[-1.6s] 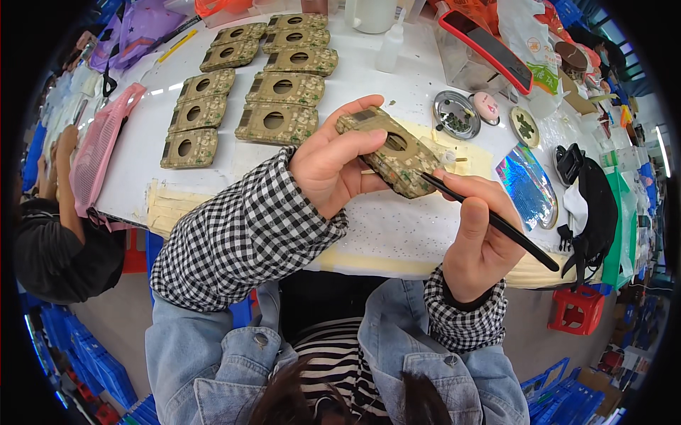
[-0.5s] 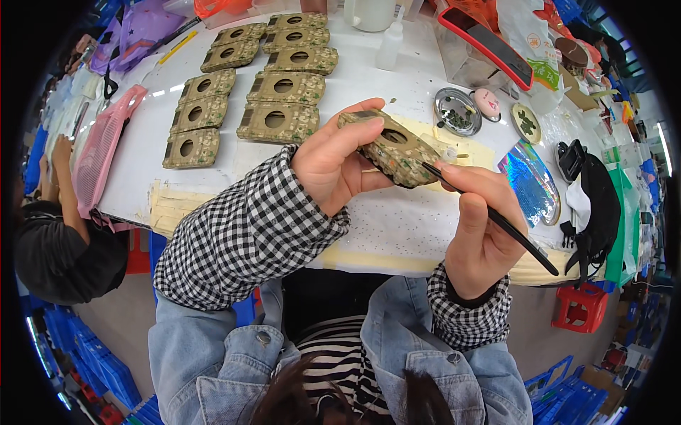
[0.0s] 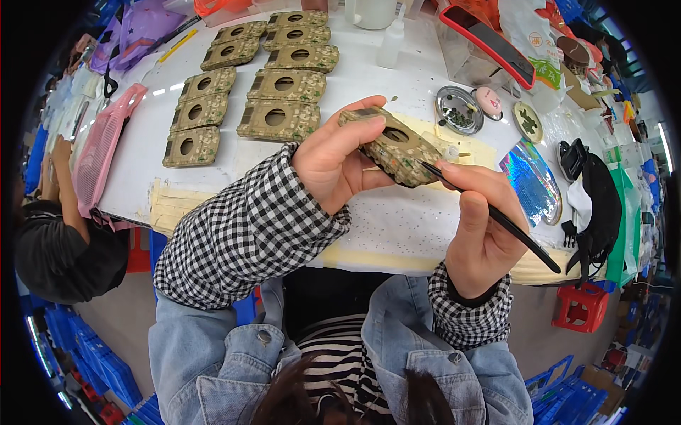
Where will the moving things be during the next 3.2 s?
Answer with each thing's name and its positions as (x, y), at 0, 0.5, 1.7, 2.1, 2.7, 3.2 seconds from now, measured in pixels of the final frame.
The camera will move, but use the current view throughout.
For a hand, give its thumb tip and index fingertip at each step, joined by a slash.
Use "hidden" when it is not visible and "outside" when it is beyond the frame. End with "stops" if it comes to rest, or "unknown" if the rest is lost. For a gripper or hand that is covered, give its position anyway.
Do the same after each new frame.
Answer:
black tweezers: (495, 212) hidden (490, 187) (513, 209) (523, 202) (529, 198)
thin glue needle with wooden handle: (463, 154) (463, 154) (462, 153) (465, 169) (486, 161) (500, 156)
left hand: (377, 117)/(385, 106) (377, 118)/(385, 106) (361, 109)/(393, 110) (367, 114)/(399, 115) unknown

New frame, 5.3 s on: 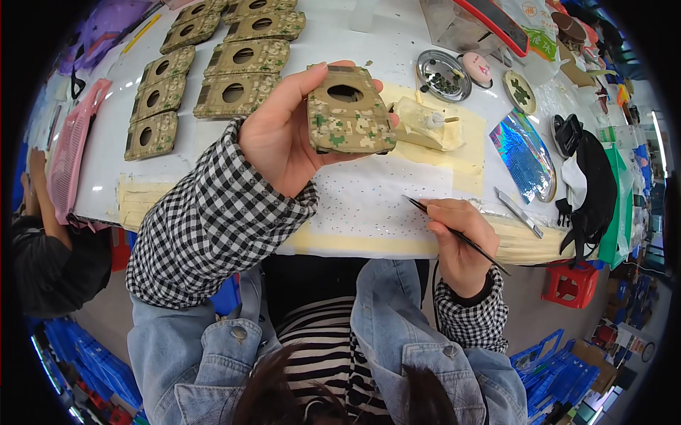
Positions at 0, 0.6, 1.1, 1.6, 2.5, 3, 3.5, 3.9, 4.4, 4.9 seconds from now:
black tweezers: (455, 232) (459, 227) (474, 205) (469, 199) (469, 200) (456, 197) stops
right hand: (424, 224)/(434, 213) (431, 218)/(437, 207) (450, 198)/(446, 196) (449, 190)/(442, 195) (453, 192)/(442, 195) (428, 192)/(423, 192) (424, 191)/(420, 191) (426, 191)/(421, 192) (435, 191)/(428, 190) (425, 195)/(421, 193)

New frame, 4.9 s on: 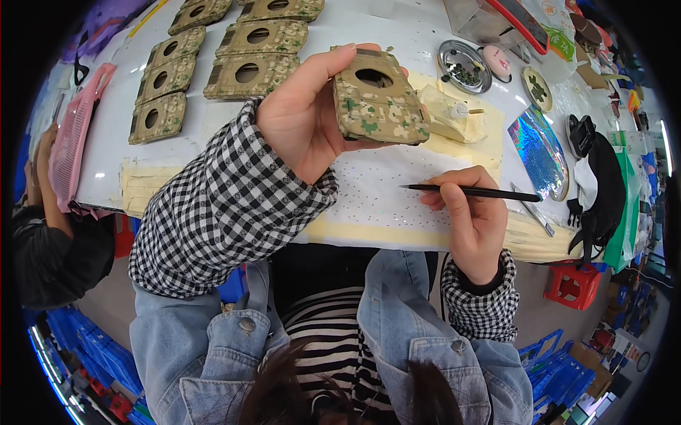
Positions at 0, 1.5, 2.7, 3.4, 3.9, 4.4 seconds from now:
camouflage model tank hull: (378, 96) (375, 101) (402, 112) hidden hidden hidden
black tweezers: (472, 191) (447, 277) (523, 158) (516, 162) stops
left hand: (337, 48)/(386, 54) (342, 54)/(388, 57) (365, 63)/(386, 56) unknown
right hand: (444, 186)/(440, 184) (426, 263)/(442, 256) (523, 139)/(481, 126) (503, 142)/(470, 124) (503, 141)/(468, 127) (511, 142)/(470, 132)

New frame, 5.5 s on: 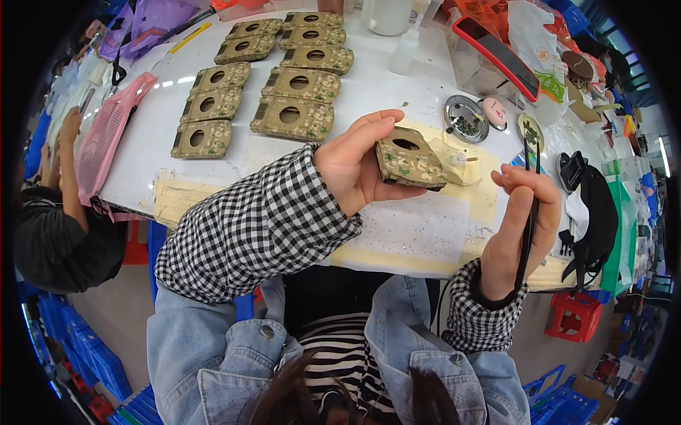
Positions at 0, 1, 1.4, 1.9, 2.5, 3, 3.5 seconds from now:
camouflage model tank hull: (409, 156) (411, 163) (412, 166) (411, 166) (400, 150) (396, 144) (394, 142)
black tweezers: (530, 216) (518, 206) (501, 198) (499, 196) (502, 191) (495, 250) (472, 253)
thin glue needle with wooden handle: (470, 159) (483, 175) (462, 167) (460, 165) (476, 156) (468, 158) (468, 158)
left hand: (382, 116)/(406, 116) (389, 119)/(408, 122) (390, 121)/(410, 123) (390, 122)/(408, 123) (374, 112)/(393, 109) (368, 107)/(394, 104) (365, 105)/(395, 105)
right hand: (521, 184)/(512, 169) (498, 175)/(494, 165) (478, 167)/(470, 158) (477, 165)/(469, 157) (491, 156)/(496, 153) (474, 240)/(488, 215) (453, 246)/(453, 243)

